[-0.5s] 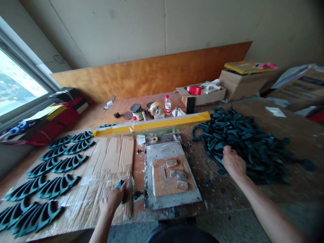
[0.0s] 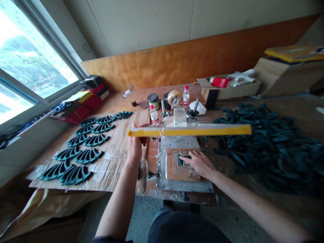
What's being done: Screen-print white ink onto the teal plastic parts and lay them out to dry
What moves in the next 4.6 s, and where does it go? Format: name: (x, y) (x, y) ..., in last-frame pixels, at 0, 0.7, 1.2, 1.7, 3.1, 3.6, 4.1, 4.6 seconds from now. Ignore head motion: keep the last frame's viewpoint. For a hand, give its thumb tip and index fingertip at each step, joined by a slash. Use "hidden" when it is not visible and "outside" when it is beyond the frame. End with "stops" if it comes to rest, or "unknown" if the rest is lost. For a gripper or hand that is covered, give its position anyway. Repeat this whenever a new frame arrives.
screen-printing frame with green mesh: (186, 130) (180, 161) (179, 162) (192, 127) (196, 113) (191, 112) (180, 162) (180, 161)
small clear squeegee: (180, 116) (180, 158) (182, 162) (180, 115) hidden hidden (178, 140) (179, 157)
teal plastic handle part: (184, 159) hidden hidden (186, 160) (131, 171) stops
left hand: (137, 126)/(148, 133) (154, 166)/(153, 159) (156, 165)/(153, 160) (137, 125)/(148, 127) (133, 174)/(131, 176) (134, 118)/(149, 122) (155, 163)/(153, 155) (155, 163)/(155, 158)
right hand: (190, 162)/(183, 158) (188, 158)/(185, 162) (186, 162)/(181, 163) (196, 140)/(200, 141) unknown

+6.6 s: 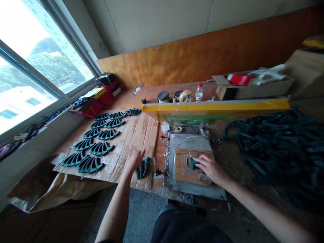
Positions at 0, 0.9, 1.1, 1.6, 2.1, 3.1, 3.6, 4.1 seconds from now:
screen-printing frame with green mesh: (208, 111) (189, 163) (189, 162) (189, 164) (202, 112) (193, 112) (201, 114) (188, 163)
small clear squeegee: hidden (193, 151) (201, 165) (192, 141) hidden hidden hidden (192, 141)
teal plastic handle part: (195, 163) hidden hidden hidden (194, 161) (153, 168) (129, 171) (129, 171)
teal plastic handle part: hidden hidden hidden hidden hidden (242, 149) (193, 161) hidden
left hand: (146, 149)/(144, 152) (164, 163)/(162, 156) (164, 163)/(162, 157) (163, 160)/(161, 154) (152, 119)/(159, 121) unknown
right hand: (198, 163)/(193, 160) (196, 155)/(194, 158) (203, 166)/(200, 170) (193, 145)/(189, 135) (202, 160)/(206, 161) (239, 154)/(236, 148) (199, 163)/(191, 159) (201, 143)/(199, 135)

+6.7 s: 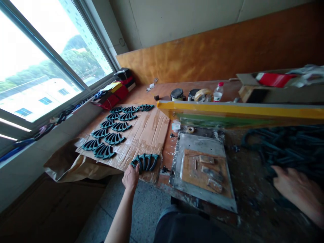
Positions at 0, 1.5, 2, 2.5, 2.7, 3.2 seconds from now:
screen-printing frame with green mesh: (223, 115) (223, 115) (223, 115) (205, 159) (198, 166) (199, 164)
small clear squeegee: (211, 121) (211, 121) (211, 121) (211, 121) (211, 121) (210, 176)
teal plastic handle part: (154, 161) (148, 115) stops
teal plastic handle part: (149, 161) (146, 114) stops
teal plastic handle part: (144, 162) (143, 114) stops
teal plastic handle part: (139, 163) (138, 112) (140, 115) stops
teal plastic handle part: (134, 165) (136, 114) stops
left hand: (140, 165)/(136, 167) (147, 118)/(145, 115) (154, 111)/(156, 109) (167, 140)/(172, 142) (172, 159)/(168, 151) (171, 160)/(171, 155)

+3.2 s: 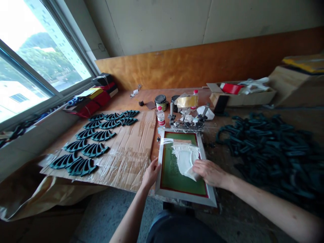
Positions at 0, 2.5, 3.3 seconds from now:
small clear squeegee: (194, 172) (186, 135) (188, 164)
left hand: (159, 164)/(159, 159) (155, 157)/(158, 156) (160, 167)/(157, 160)
right hand: (198, 170)/(195, 174) (211, 154)/(205, 149) (197, 165)/(190, 167)

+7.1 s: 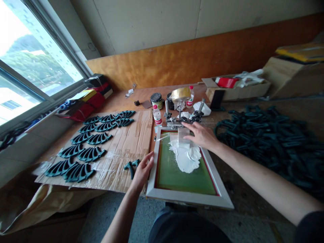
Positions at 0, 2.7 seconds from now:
left hand: (153, 158)/(154, 154) (150, 150)/(154, 151)

